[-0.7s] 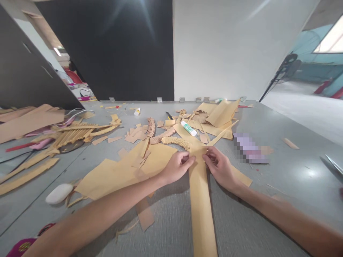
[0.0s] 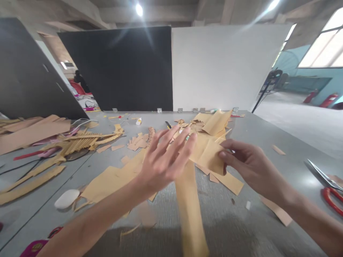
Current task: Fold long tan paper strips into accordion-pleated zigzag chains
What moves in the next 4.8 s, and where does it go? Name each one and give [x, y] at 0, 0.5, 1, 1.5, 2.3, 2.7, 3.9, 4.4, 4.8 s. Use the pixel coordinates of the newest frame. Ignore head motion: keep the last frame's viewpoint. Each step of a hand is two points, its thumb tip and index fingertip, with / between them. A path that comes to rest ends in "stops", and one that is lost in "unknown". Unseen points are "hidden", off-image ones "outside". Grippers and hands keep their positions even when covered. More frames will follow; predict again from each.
long tan paper strip: [189, 196] [230, 189] [153, 165] [164, 180] [160, 183] [161, 179] [160, 180] [159, 180] [160, 178]
left hand: [181, 148]/[198, 137] [181, 153]/[195, 137] [175, 167]/[193, 144] [197, 189]/[201, 189] [196, 187]/[203, 184] [195, 186]/[202, 183] [196, 188]/[202, 180] [197, 186]/[203, 182] [194, 187]/[202, 183]
right hand: [219, 152]/[218, 158] [235, 156]/[225, 158] [213, 170]/[209, 174] [219, 184]/[210, 181] [219, 204]/[204, 181] [218, 208]/[202, 181] [217, 211]/[203, 179] stops

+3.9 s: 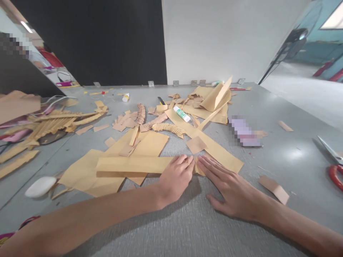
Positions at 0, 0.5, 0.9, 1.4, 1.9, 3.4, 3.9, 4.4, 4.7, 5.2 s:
long tan paper strip: [147, 165] [145, 165] [148, 162] [147, 163] [143, 163] [146, 132] stops
small tan paper piece: hidden hidden hidden hidden [203, 165] [207, 168] [196, 161] [195, 158] stops
left hand: [190, 170]/[196, 162] [190, 169]/[197, 164] [186, 170]/[197, 165] [187, 170]/[197, 165] [186, 170]/[194, 166] [201, 169]/[197, 173] [194, 159]/[191, 159] [193, 153]/[194, 151] [193, 154]/[196, 150] [190, 149]/[198, 153]
right hand: [211, 193]/[198, 162] [212, 193]/[198, 164] [212, 193]/[199, 164] [211, 191]/[199, 164] [214, 185]/[202, 163] [218, 182]/[210, 179] [202, 166]/[199, 151] [200, 156]/[196, 156] [203, 154]/[199, 150] [205, 153]/[196, 152]

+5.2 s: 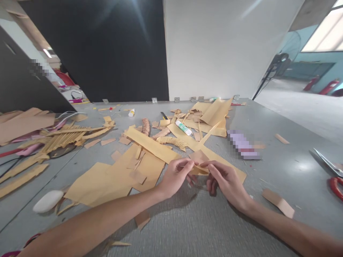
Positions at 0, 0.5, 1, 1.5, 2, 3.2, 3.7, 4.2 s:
left hand: [194, 161]/[201, 166] [199, 168]/[199, 162] [198, 167]/[199, 165] [200, 168]/[202, 170] [204, 174]/[205, 178] [201, 171]/[188, 180] [196, 169]/[200, 166] [197, 166]/[200, 165]
right hand: [208, 165]/[200, 165] [205, 167]/[202, 161] [203, 169]/[202, 166] [204, 168]/[203, 166] [201, 171]/[202, 179] [200, 176]/[198, 170] [206, 168]/[202, 163] [203, 169]/[199, 165]

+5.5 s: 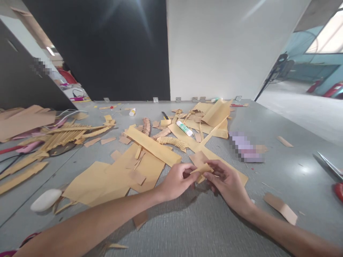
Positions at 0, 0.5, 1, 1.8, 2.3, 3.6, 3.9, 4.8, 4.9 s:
left hand: [203, 173]/[203, 179] [198, 164]/[199, 180] [201, 173]/[199, 170] [193, 159]/[196, 165] [201, 171]/[199, 168] [200, 170]/[203, 175] [198, 167]/[200, 171] stops
right hand: [205, 171]/[205, 164] [209, 174]/[202, 171] [206, 174]/[203, 169] [209, 171]/[206, 171] [205, 170]/[202, 170] [204, 170]/[199, 170] [205, 170]/[200, 167] [202, 178]/[201, 184] [201, 178]/[201, 184]

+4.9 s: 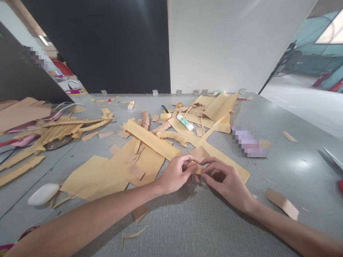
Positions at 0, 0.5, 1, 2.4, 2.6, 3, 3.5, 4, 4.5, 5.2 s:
left hand: [201, 165]/[203, 164] [204, 170]/[203, 170] [201, 165]/[202, 165] [202, 170]/[202, 174] [203, 170]/[205, 173] [204, 171]/[203, 169] [203, 168]/[197, 164] [202, 169]/[198, 161] [203, 167]/[201, 164] [202, 167]/[200, 167]
right hand: [202, 174]/[202, 180] [203, 170]/[204, 174] [205, 169]/[203, 170] [206, 179]/[199, 182] [205, 174]/[204, 176] [204, 171]/[205, 172] [204, 169]/[206, 175] [207, 169]/[207, 171] [209, 176]/[203, 176] [208, 178]/[198, 174]

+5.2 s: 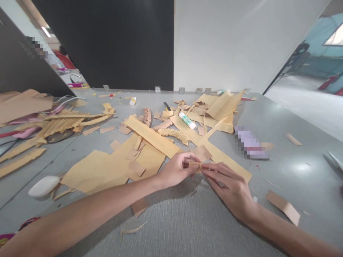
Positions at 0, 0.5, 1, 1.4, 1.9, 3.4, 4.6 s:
right hand: [209, 177]/[199, 173] [209, 178]/[198, 172] [205, 173]/[211, 180] [204, 175]/[219, 189] [204, 174]/[210, 184] [208, 169]/[209, 165] [208, 166]/[209, 172]

